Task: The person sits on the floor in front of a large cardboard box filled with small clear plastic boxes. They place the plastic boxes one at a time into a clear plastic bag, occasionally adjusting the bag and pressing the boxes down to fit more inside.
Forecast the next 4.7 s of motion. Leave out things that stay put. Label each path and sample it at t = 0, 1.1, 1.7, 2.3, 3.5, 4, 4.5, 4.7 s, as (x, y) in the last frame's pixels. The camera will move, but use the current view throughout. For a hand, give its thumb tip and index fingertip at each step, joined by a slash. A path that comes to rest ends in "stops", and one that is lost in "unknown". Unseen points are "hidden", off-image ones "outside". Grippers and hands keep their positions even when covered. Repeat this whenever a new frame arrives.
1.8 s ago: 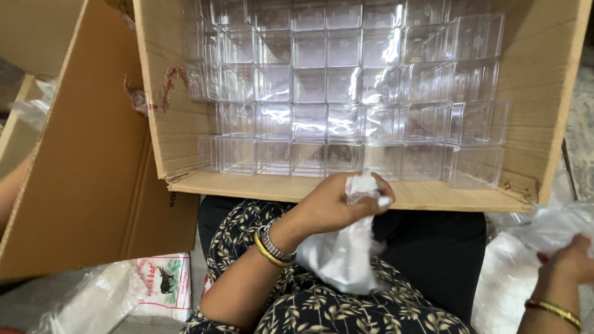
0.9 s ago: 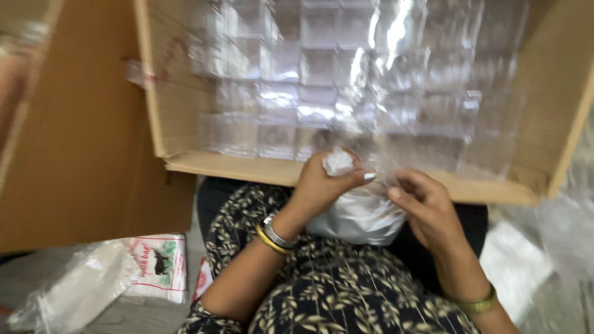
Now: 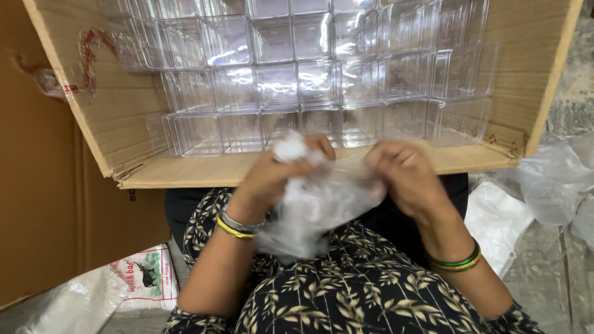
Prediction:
bunch of white plastic bags: (295, 209) (300, 166) (325, 215) (340, 189) (325, 218) (340, 206) (316, 161) (322, 164)
clear plastic bag: (339, 193) (316, 73) (394, 191) (553, 176) stops
clear plastic bag: hidden hidden hidden hidden (356, 183) (366, 135) (326, 77) (324, 64)
small clear plastic box: hidden hidden (396, 200) (550, 179) (542, 179) stops
left hand: (321, 161)/(328, 160) (293, 78)/(299, 76) (370, 140)/(365, 151) (353, 131)/(359, 113) (346, 147)/(339, 142) (325, 115)/(334, 114) (317, 92)/(307, 91) (324, 92)/(318, 99)
right hand: (376, 163)/(372, 168) (356, 75)/(354, 50) (420, 154)/(394, 138) (565, 181)/(589, 177) (380, 145)/(384, 136) (434, 102)/(431, 105) (362, 81)/(356, 73) (360, 80)/(353, 65)

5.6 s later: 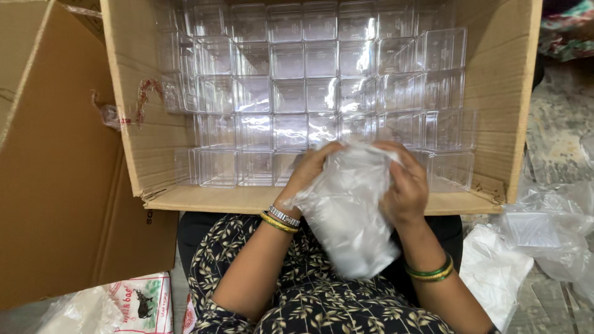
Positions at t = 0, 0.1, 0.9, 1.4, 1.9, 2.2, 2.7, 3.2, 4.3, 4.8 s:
bunch of white plastic bags: (332, 245) (334, 254) (367, 214) (359, 231) (299, 213) (278, 204) (268, 160) (272, 159) (325, 233) (334, 212)
clear plastic bag: (351, 206) (369, 187) (539, 227) (521, 230) (521, 230) (521, 230) (521, 230) (521, 230) (521, 230) hidden
clear plastic bag: hidden hidden hidden (372, 218) (305, 188) (281, 188) (265, 111) (257, 109) (385, 247) (523, 232)
small clear plastic box: (357, 181) (372, 189) (534, 228) (512, 227) (512, 227) (512, 227) (512, 227) (512, 227) (512, 227) hidden
small clear plastic box: hidden hidden hidden hidden hidden hidden hidden (260, 92) (389, 260) (522, 233)
left hand: (339, 147)/(348, 154) (350, 156)/(349, 158) (345, 148)/(356, 142) (362, 167)/(351, 161) (292, 157)/(285, 157) (260, 132)/(270, 140) (242, 97)/(246, 105) (241, 95)/(237, 93) (384, 189)/(379, 192) (332, 149)/(344, 145)
right hand: (381, 162)/(373, 150) (394, 169)/(389, 151) (554, 234)/(587, 247) (370, 191)/(377, 177) (327, 151)/(325, 144) (298, 142)/(294, 139) (284, 79)/(291, 70) (278, 90)/(269, 72) (404, 230)/(381, 208) (549, 235)/(556, 239)

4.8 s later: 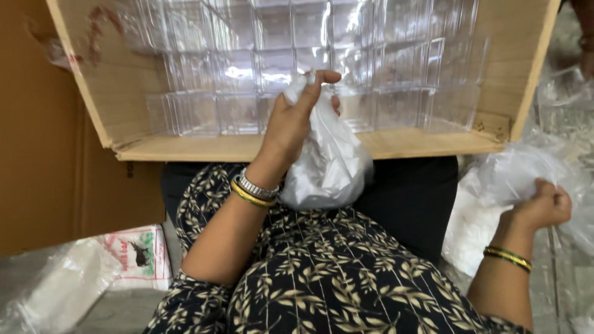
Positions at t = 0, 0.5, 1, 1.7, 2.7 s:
bunch of white plastic bags: (323, 158) (320, 163) (278, 188) (276, 156) (296, 140)
clear plastic bag: (520, 174) (530, 163) (530, 163) hidden hidden
clear plastic bag: hidden hidden (299, 172) (301, 95) (325, 75)
left hand: (320, 85)/(334, 82) (330, 113)/(322, 101) (288, 128)/(279, 123) (246, 66)/(257, 71) (283, 63)/(291, 70)
right hand: (545, 177)/(552, 181) (477, 113)/(471, 110) (317, 124)/(319, 111) (334, 56)/(341, 54) (331, 63)/(328, 41)

